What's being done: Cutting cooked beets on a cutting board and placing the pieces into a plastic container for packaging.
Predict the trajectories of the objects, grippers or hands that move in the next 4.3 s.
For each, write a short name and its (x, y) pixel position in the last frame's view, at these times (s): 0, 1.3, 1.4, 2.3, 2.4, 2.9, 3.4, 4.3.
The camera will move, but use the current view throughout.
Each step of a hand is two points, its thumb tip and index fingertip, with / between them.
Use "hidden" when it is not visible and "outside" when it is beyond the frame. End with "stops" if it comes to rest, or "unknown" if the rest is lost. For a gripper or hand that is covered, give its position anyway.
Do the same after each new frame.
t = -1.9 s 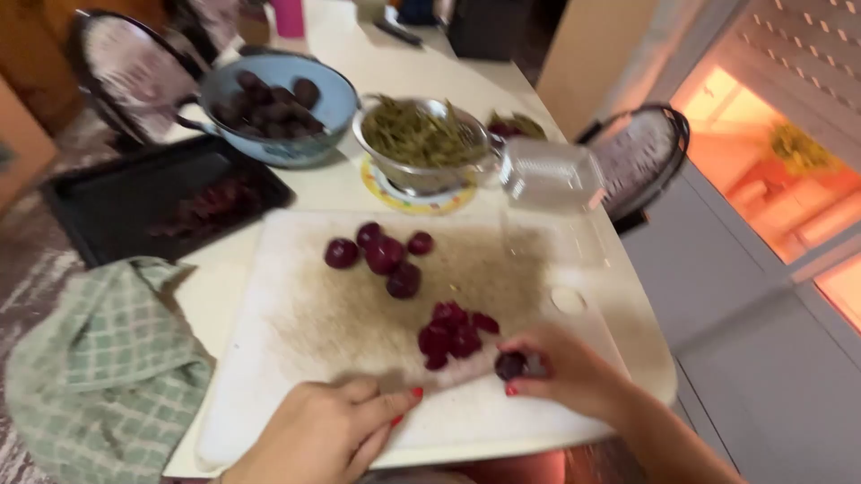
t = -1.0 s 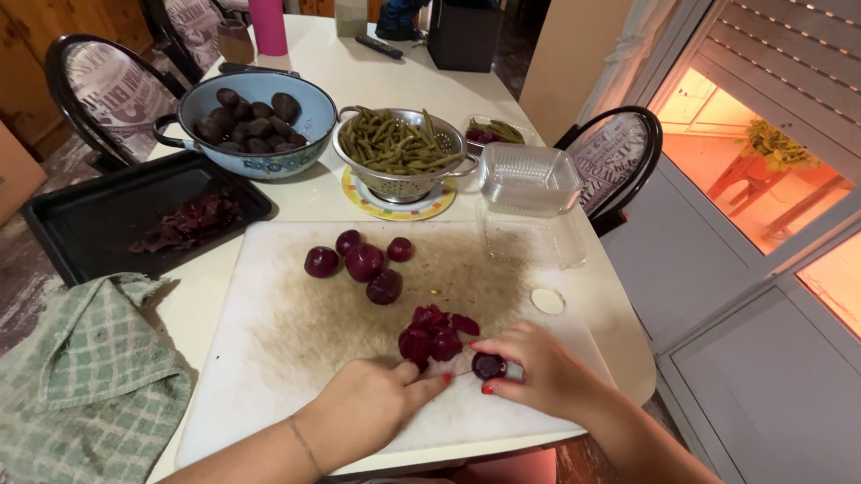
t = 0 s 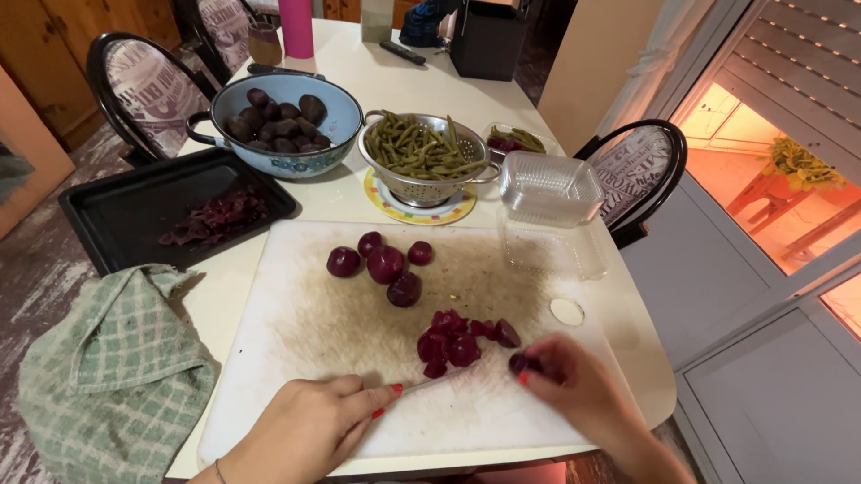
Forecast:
small kitchen knife: (410, 387) (477, 402) (477, 403) (487, 413) (486, 413) (432, 424) (433, 376) (481, 387)
dark peeled beet: (522, 363) (506, 387) (505, 385) (507, 386) (506, 384) (467, 366) (510, 333) (510, 369)
left hand: (374, 417)/(401, 391) (450, 443)/(472, 401) (448, 445)/(469, 404) (469, 478)/(472, 411) outside/(470, 410) (398, 456)/(424, 422) (400, 413)/(419, 378) (464, 478)/(474, 389)
right hand: (523, 379)/(526, 364) (513, 401)/(517, 396) (513, 400)/(516, 396) (524, 408)/(527, 411) (524, 405)/(529, 411) (484, 372)/(474, 356) (505, 352)/(494, 329) (515, 387)/(521, 367)

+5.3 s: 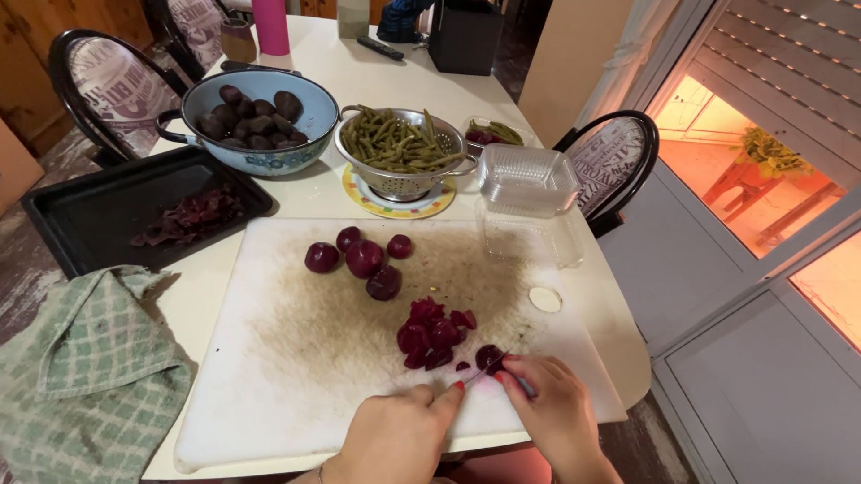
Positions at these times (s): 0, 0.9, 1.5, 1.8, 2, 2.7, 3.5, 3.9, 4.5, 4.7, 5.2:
small kitchen knife: (470, 380) (466, 390) (383, 395) (369, 393) (368, 389) (387, 383) (480, 354) (465, 367) (419, 367) (436, 377) (466, 389)
dark peeled beet: (490, 359) (490, 359) (461, 342) hidden hidden hidden hidden hidden hidden hidden hidden
small peeled beet: (400, 247) (400, 247) (400, 247) (400, 247) (400, 247) (512, 336) (503, 353) (502, 349) (500, 378) stops
left hand: outside/(459, 383) (444, 450)/(451, 394) (339, 432)/(369, 401) (330, 417)/(355, 393) (326, 413)/(351, 393) (346, 411)/(371, 391) (451, 381)/(474, 355) (426, 393)/(450, 371) (391, 399)/(408, 376) (400, 420)/(421, 385) (438, 434)/(459, 391)
right hand: (503, 378)/(504, 367) (504, 378)/(506, 362) (475, 350)/(460, 336) (453, 301)/(442, 295) (403, 266)/(394, 224) (497, 353)/(488, 331) (497, 373)/(482, 342) (496, 364)/(482, 314) (494, 369)/(491, 354) (512, 380)/(512, 368) (494, 391)/(505, 377)

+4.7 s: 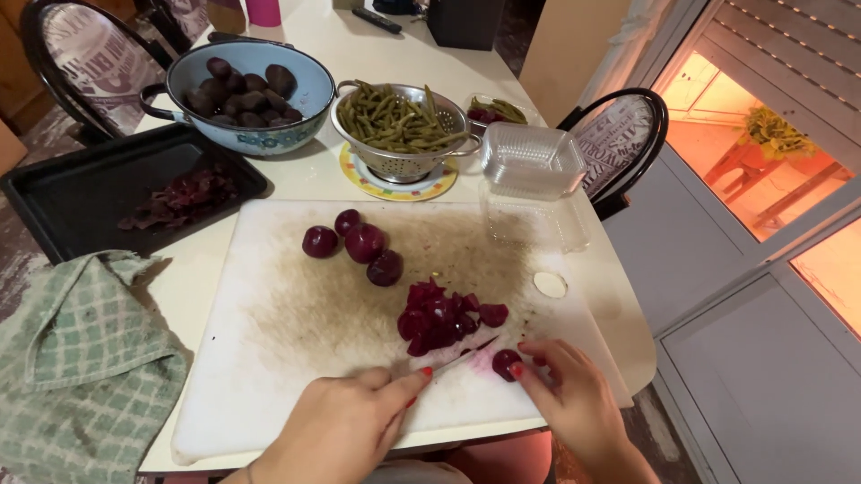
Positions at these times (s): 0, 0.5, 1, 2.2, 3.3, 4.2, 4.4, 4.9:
small kitchen knife: (444, 366) (473, 376) (474, 383) (469, 391) (412, 363) (465, 375) (455, 381) (454, 387)
small peeled beet: (507, 364) (505, 361) (500, 363) (500, 361) (498, 346) (494, 362) stops
left hand: (408, 410)/(429, 374) (445, 422)/(466, 379) (444, 427)/(464, 387) (431, 427)/(444, 411) (382, 395)/(397, 367) (434, 420)/(456, 379) (422, 426)/(444, 384) (412, 429)/(437, 393)
right hand: (520, 368)/(519, 355) (502, 379)/(512, 364) (509, 381)/(513, 375) (515, 381)/(518, 351) (492, 366)/(487, 343) (497, 382)/(501, 369) (496, 381)/(502, 372) (501, 382)/(501, 378)

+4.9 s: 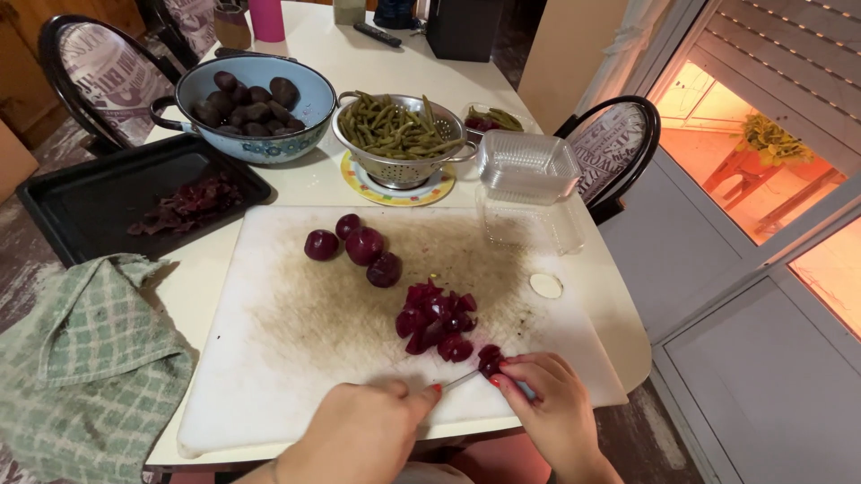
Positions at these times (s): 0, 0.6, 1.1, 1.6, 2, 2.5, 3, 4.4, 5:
small kitchen knife: (452, 384) (452, 389) (469, 385) (400, 386) (386, 384) (386, 386) (420, 357) (470, 367) (416, 367)
small peeled beet: (491, 360) (491, 360) (491, 360) (472, 344) hidden hidden hidden hidden hidden
dark peeled beet: (383, 269) (383, 269) (383, 269) (383, 269) (383, 269) (381, 270) (505, 332) (481, 357) (494, 353)
left hand: (411, 426)/(435, 391) (405, 428)/(432, 397) (428, 424)/(454, 391) (360, 416)/(387, 390) (349, 407)/(374, 384) (349, 406)/(374, 387) (391, 386)/(409, 362) (450, 397)/(465, 365) (381, 414)/(403, 372)
right hand: (498, 380)/(498, 377) (502, 381)/(502, 377) (498, 384)/(502, 383) (481, 351)/(467, 323) (444, 282)/(429, 274) (366, 288)/(374, 257) (484, 352)/(501, 330) (486, 374)/(465, 342) (479, 378)/(496, 332)

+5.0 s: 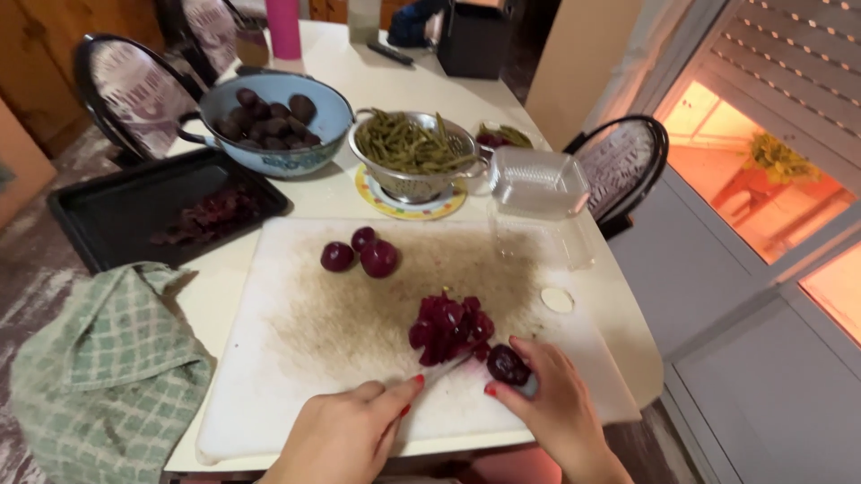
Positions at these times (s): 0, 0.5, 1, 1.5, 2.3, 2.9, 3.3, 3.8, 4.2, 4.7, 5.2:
small kitchen knife: (433, 375) (473, 374) (465, 381) (450, 383) (465, 384) (487, 373) (462, 380) (489, 377) (457, 385) (490, 377) (457, 387)
left hand: (398, 420)/(420, 380) (447, 424)/(466, 374) (434, 440)/(455, 384) (420, 430)/(437, 385) (434, 431)/(456, 388) (464, 418)/(482, 373) (432, 425)/(450, 385) (462, 425)/(484, 376) (423, 416)/(445, 389) (462, 425)/(483, 378) (425, 421)/(445, 390)
right hand: (493, 388)/(510, 344) (496, 378)/(507, 353) (499, 380)/(510, 355) (502, 382)/(510, 358) (506, 382)/(508, 369) (507, 383)/(510, 368) (508, 385)/(514, 372) stops

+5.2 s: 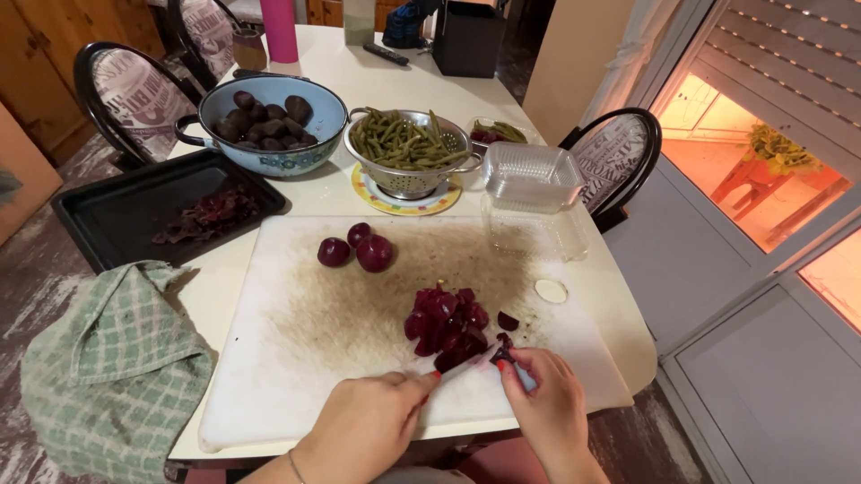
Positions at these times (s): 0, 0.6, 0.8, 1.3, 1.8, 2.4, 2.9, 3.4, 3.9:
small kitchen knife: (451, 372) (484, 356) (487, 359) (462, 365) (484, 357) (460, 380) (415, 339) (346, 321) (338, 325)
dark peeled beet: (502, 352) (498, 347) (498, 349) (499, 347) (501, 347) (499, 348) (496, 338) (485, 332) hidden
left hand: (420, 406)/(439, 375) (461, 396)/(480, 357) (465, 396)/(482, 361) (433, 401)/(453, 370) (462, 390)/(481, 362) (429, 403)/(453, 382) (378, 366)/(404, 341) (327, 344)/(334, 321) (320, 344)/(323, 324)
right hand: (507, 368)/(508, 360) (507, 367)/(508, 358) (505, 366)/(507, 356) (504, 368)/(508, 356) (504, 367)/(508, 357) (507, 363)/(507, 348) (530, 326)/(521, 320) (475, 354)/(470, 295) (479, 247)/(470, 227)

